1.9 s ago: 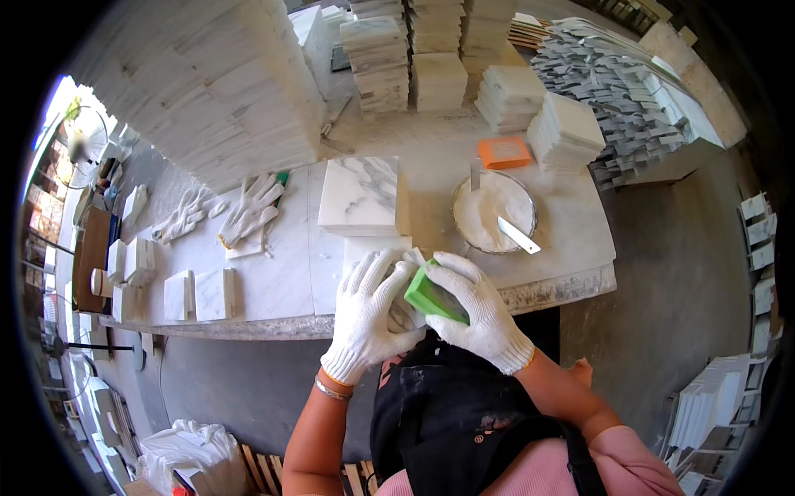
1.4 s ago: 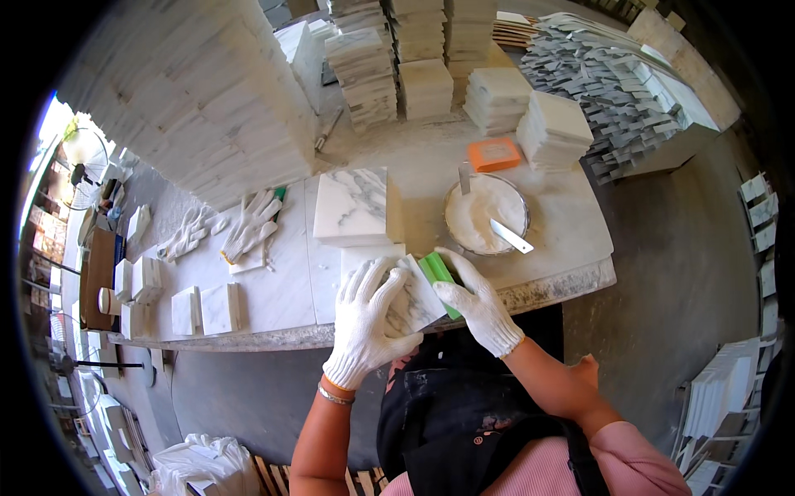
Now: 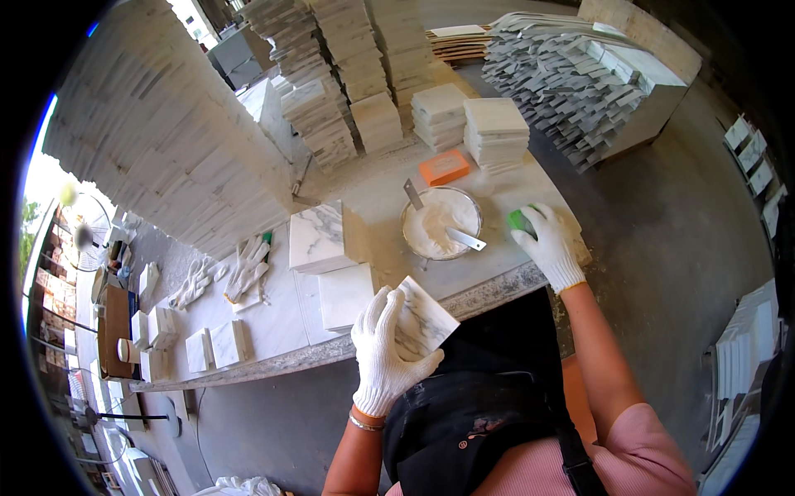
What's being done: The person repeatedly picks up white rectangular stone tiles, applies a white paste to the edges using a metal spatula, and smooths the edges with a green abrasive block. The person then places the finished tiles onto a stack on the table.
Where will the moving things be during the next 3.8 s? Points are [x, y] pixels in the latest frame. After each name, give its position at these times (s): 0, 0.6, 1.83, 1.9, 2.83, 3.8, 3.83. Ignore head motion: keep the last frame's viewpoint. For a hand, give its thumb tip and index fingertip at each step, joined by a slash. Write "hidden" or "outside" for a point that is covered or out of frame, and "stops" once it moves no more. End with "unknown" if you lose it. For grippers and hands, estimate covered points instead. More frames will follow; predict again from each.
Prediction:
square marble tile with dense grey veins: [417, 320] [429, 322] [451, 359] [450, 359] [366, 338] [361, 312] [361, 312]
metal spatula: [463, 238] [463, 238] [463, 238] [463, 238] [469, 243] [403, 288] [395, 291]
left hand: [434, 355]/[398, 295] [444, 358]/[412, 297] [405, 350]/[468, 335] [403, 349]/[465, 334] [358, 339]/[360, 341] [380, 342]/[328, 297] [381, 343]/[331, 298]
right hand: [520, 231]/[525, 204] [476, 322]/[448, 315] [463, 327]/[453, 308] [462, 330]/[451, 308] [474, 263]/[473, 243] [418, 286]/[403, 275] [410, 288]/[396, 277]

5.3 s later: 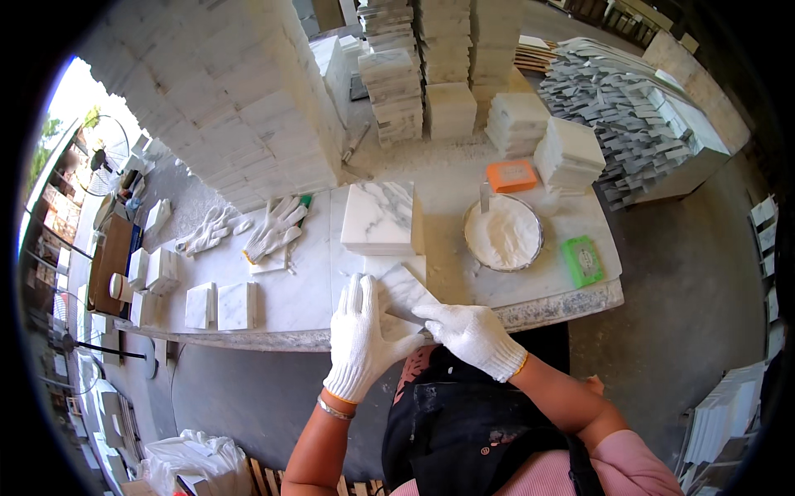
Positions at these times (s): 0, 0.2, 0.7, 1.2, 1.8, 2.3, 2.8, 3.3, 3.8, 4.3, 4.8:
square marble tile with dense grey veins: [399, 301] [401, 305] [418, 341] [468, 364] [464, 390] [471, 401] [481, 384] [484, 367] [481, 362] [480, 360] [481, 356]
metal spatula: [420, 325] [491, 259] [517, 257] stops
left hand: [419, 339]/[379, 285] [417, 336]/[376, 278] [431, 376]/[407, 323] [459, 391]/[462, 351] [448, 396]/[466, 351] [435, 401]/[479, 358] [428, 364]/[488, 361] [436, 395]/[481, 358] [460, 390]/[475, 369] [413, 342]/[463, 346] [437, 343]/[461, 334]
right hand: [436, 321]/[425, 304] [506, 273]/[498, 257] [511, 287]/[519, 251] [509, 319]/[507, 289] [480, 398]/[473, 378] [460, 404]/[447, 389] [483, 363]/[469, 347] [502, 349]/[493, 343] [510, 350]/[500, 349] [513, 345]/[501, 344] [514, 339]/[502, 341]

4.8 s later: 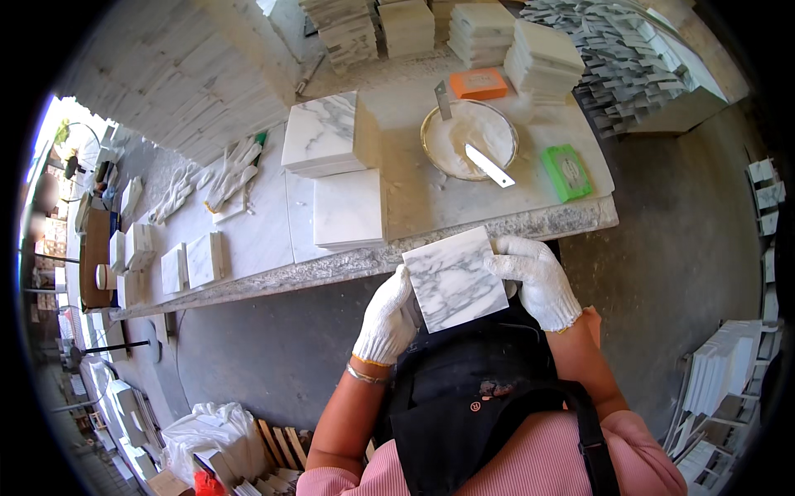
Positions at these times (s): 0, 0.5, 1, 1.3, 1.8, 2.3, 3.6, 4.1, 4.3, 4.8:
green abrasive block: [566, 172] [566, 172] [566, 172] [566, 172] [566, 172] [566, 172] [566, 172] [566, 172] [558, 165] [548, 149]
square marble tile with dense grey veins: [455, 279] [456, 274] [444, 265] [444, 267] [443, 295] [466, 289] [361, 166] [353, 147] stops
left hand: [402, 266]/[433, 257] [413, 285]/[434, 272] [419, 276]/[430, 262] [419, 277]/[429, 261] [445, 298]/[449, 280] [438, 298]/[447, 278] [338, 169]/[310, 135] [348, 162]/[311, 107] [364, 199]/[336, 115] [370, 194]/[343, 112]
right hand: [491, 258]/[478, 261] [491, 257]/[478, 255] [453, 308]/[469, 232] [495, 269]/[522, 211] [429, 254]/[433, 203] [503, 230]/[504, 198] [404, 176]/[408, 145] [417, 160]/[420, 134] [536, 161]/[551, 134] [532, 161]/[551, 123]

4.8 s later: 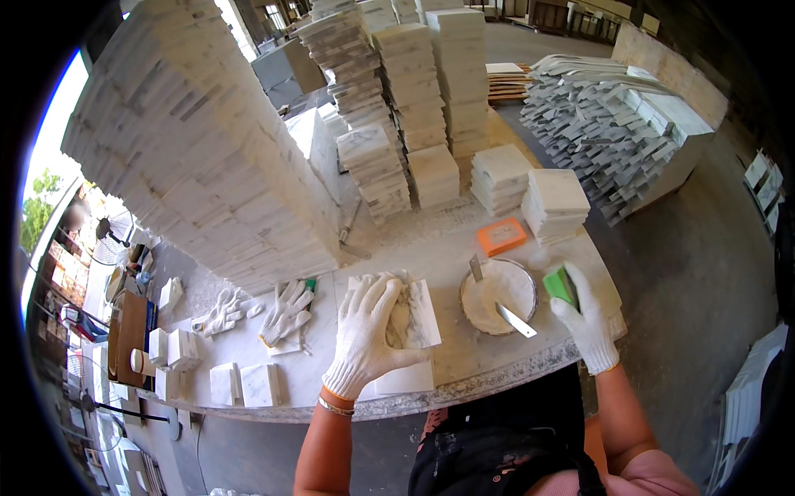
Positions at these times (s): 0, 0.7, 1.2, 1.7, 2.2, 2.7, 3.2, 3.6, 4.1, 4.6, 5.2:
green abrasive block: [562, 289] [446, 336] [435, 322] [430, 296] [431, 291] [432, 284] [433, 282] [440, 313] [437, 326] [436, 319] [514, 315]
right hand: [549, 309]/[563, 269] [440, 352]/[436, 301] [432, 337]/[428, 282] [427, 317]/[428, 267] [430, 316]/[429, 264] [427, 310]/[434, 259] [431, 303]/[441, 259] [433, 329]/[441, 278] [433, 342]/[432, 288] [432, 334]/[432, 280] [510, 337]/[522, 286]

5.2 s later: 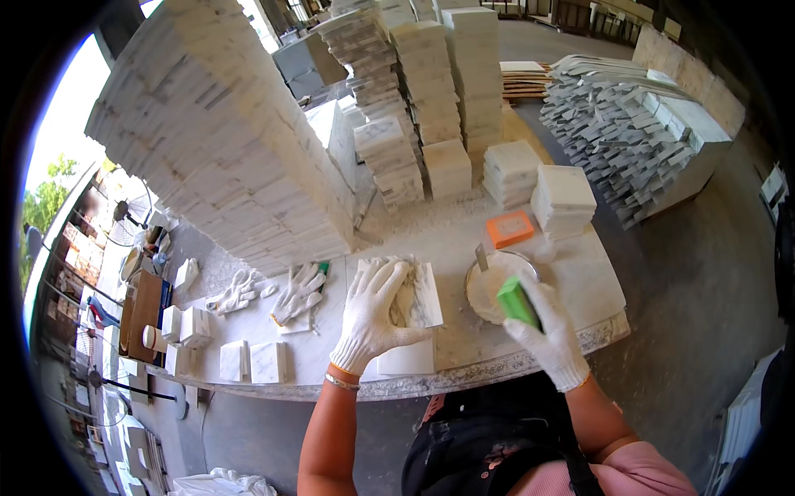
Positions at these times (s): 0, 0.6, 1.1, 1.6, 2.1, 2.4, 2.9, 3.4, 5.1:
green abrasive block: [518, 305] [584, 295] stops
square marble tile with dense grey veins: [409, 296] [436, 315] [492, 367] [505, 359] [512, 298] [466, 184] [382, 119] stops
left hand: [426, 330]/[405, 268] [454, 348]/[425, 277] [498, 404]/[480, 330] [499, 391]/[482, 324] [418, 339]/[388, 301] [417, 270]/[393, 247] [422, 272]/[394, 246] [422, 272]/[395, 249] [347, 125]/[365, 136]
right hand: [511, 325]/[526, 276] [514, 328]/[525, 279] [523, 304]/[513, 287] [524, 357]/[510, 344] [540, 291]/[524, 275] [494, 178]/[483, 174] [399, 106]/[399, 113] [401, 102]/[411, 113] [455, 103]/[429, 115]

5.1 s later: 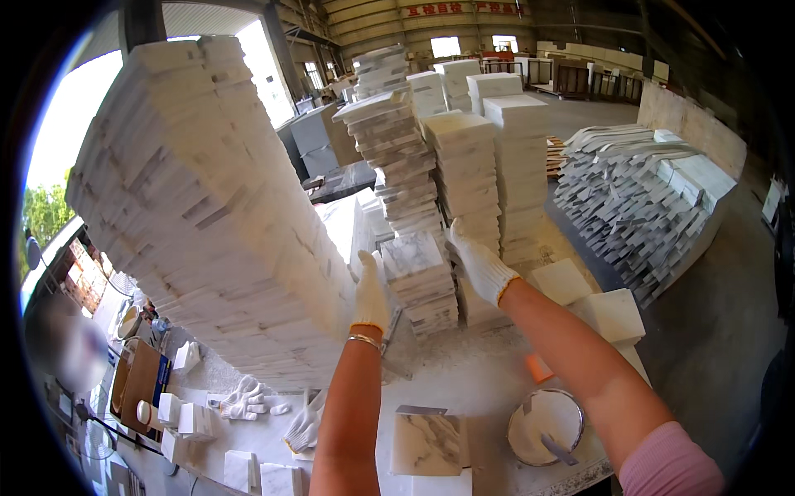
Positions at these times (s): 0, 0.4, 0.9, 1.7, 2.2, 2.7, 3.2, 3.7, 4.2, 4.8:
square marble tile with a bold grey streak: [427, 444] [427, 444] [427, 444] [427, 444] [441, 449] outside outside outside outside [521, 424]
left hand: [361, 251]/[379, 259] [360, 244]/[388, 255] [354, 248]/[375, 256] [393, 459]/[379, 435] [387, 484]/[379, 454] outside/[446, 472] outside/[473, 482] outside/[490, 482] [450, 492]/[488, 473] outside/[492, 484]
right hand: [479, 223]/[448, 233] [432, 231]/[427, 254] [439, 216]/[444, 232] [464, 433]/[463, 408] [466, 445]/[460, 442] [522, 489]/[505, 469] outside/[522, 488] [551, 485]/[536, 486] outside/[532, 490] [553, 417]/[534, 401]

